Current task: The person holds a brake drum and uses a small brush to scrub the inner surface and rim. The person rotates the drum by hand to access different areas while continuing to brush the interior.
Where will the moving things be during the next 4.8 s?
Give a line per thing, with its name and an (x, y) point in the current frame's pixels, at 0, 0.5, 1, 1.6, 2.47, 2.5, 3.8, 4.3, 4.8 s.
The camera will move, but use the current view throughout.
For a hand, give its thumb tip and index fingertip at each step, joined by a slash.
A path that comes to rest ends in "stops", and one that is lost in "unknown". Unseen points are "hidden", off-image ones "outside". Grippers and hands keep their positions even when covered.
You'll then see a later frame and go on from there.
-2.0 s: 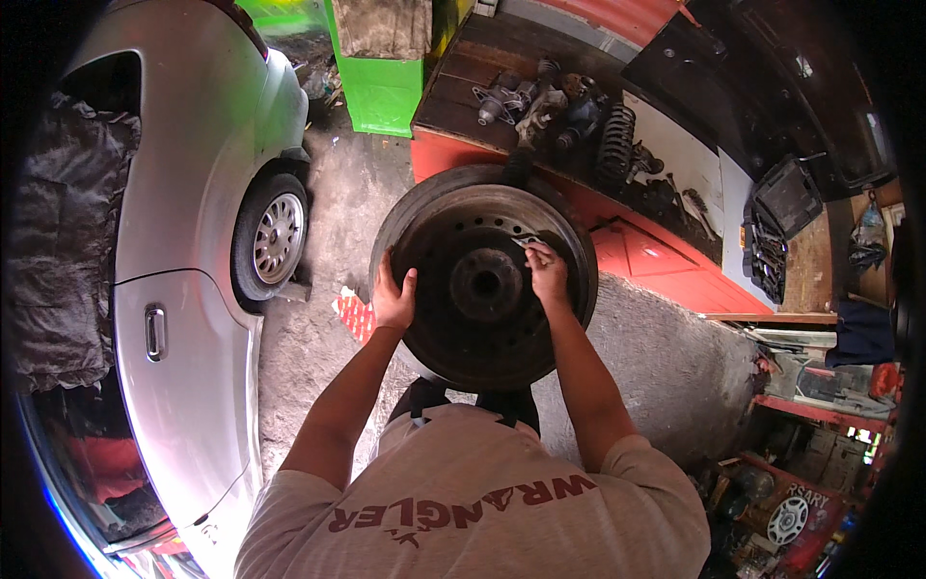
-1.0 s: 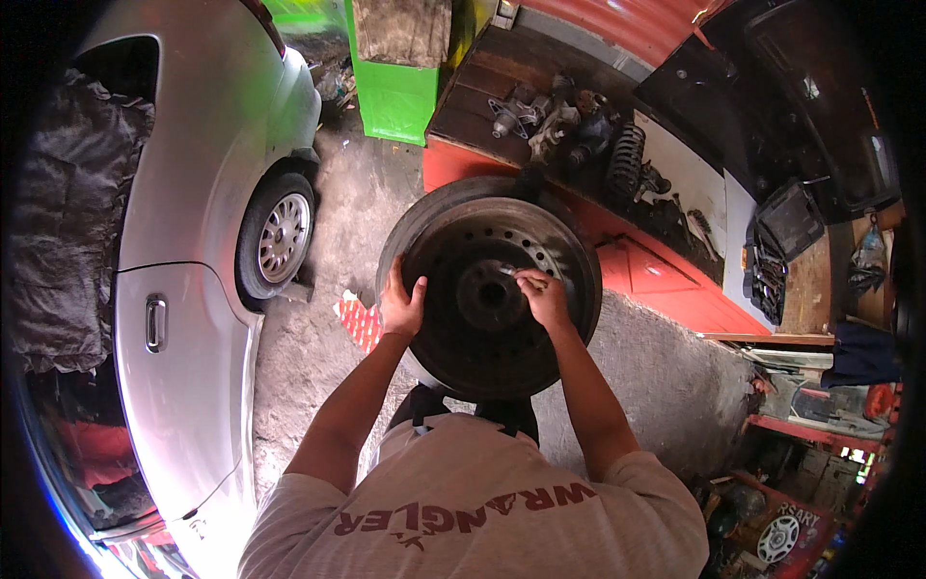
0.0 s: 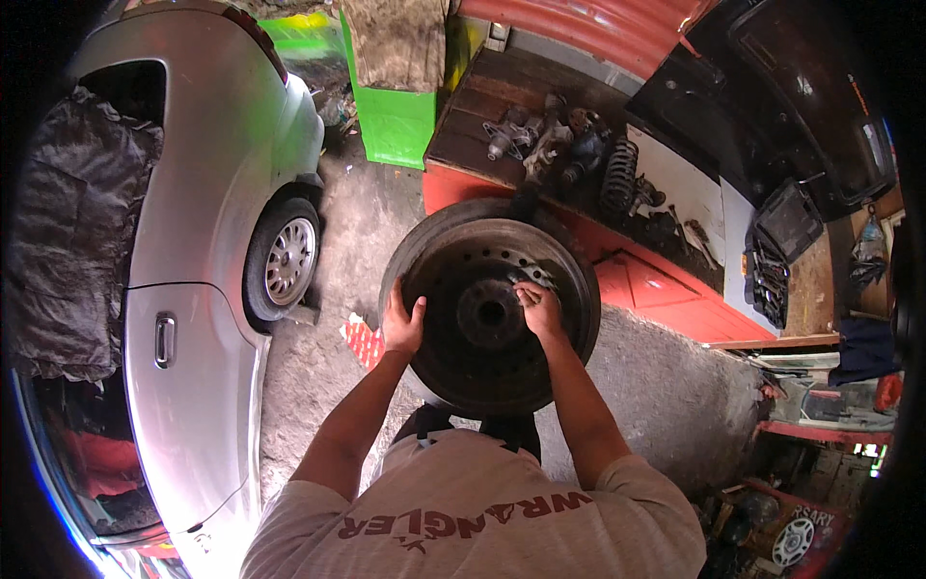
right hand: (519, 289)/(516, 286) (518, 296)/(517, 292) (519, 290)/(516, 288) (526, 291)/(526, 287) (531, 283)/(532, 275) (531, 283)/(533, 275) (513, 289)/(515, 285) (547, 277)/(541, 277) (519, 277)/(519, 270)

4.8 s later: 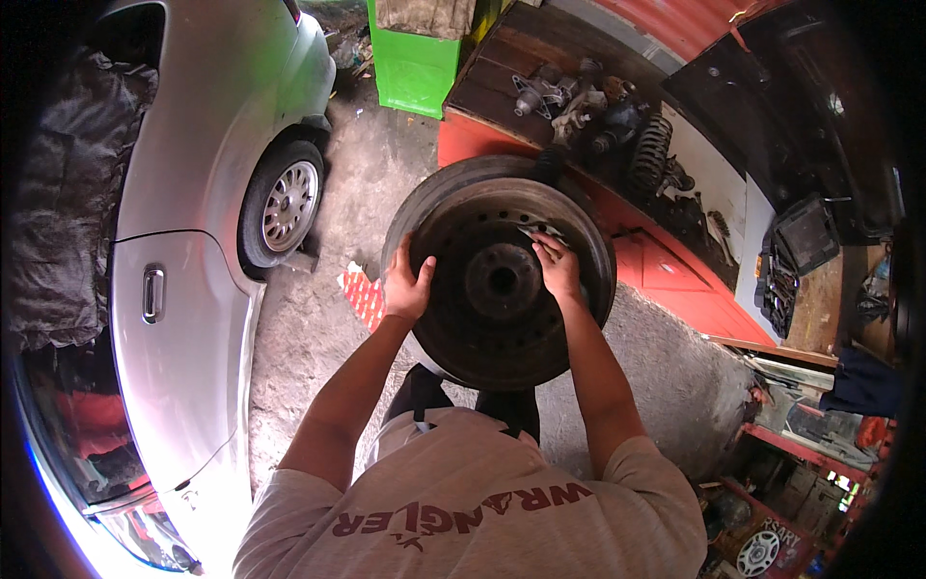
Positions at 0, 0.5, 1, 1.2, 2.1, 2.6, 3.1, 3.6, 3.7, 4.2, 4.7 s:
small brush: (538, 240) (536, 238) (535, 241) (538, 240) (534, 243) (533, 236) (527, 236) (526, 239) (523, 230) (508, 233) (505, 235)
right hand: (534, 244)/(534, 237) (531, 240)/(530, 235) (532, 243)/(530, 238) (537, 243)/(534, 237) (538, 244)/(533, 240) (532, 238)/(528, 235) (527, 238)/(522, 235) (527, 243)/(522, 238) (519, 235)/(516, 230) (502, 239)/(499, 232) (499, 241)/(496, 235)

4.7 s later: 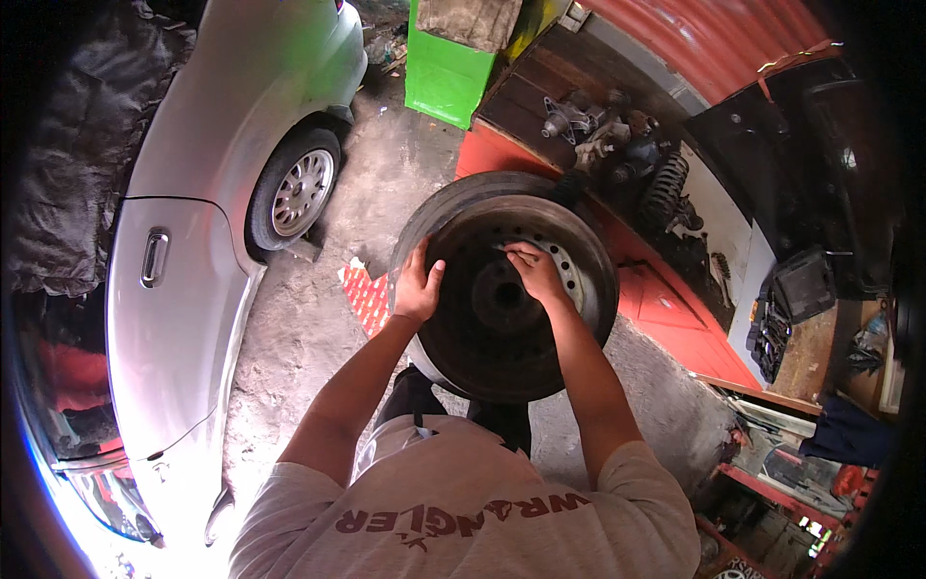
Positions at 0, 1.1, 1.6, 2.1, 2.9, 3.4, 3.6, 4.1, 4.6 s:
small brush: (515, 250) (605, 305) (614, 277) (606, 237) (606, 329) (593, 301) (548, 266) stops
right hand: (509, 256)/(507, 250) (596, 306)/(596, 294) (591, 308)/(603, 290) (591, 261)/(598, 242) (586, 342)/(595, 333) (589, 308)/(593, 294) (549, 269)/(550, 260) stops

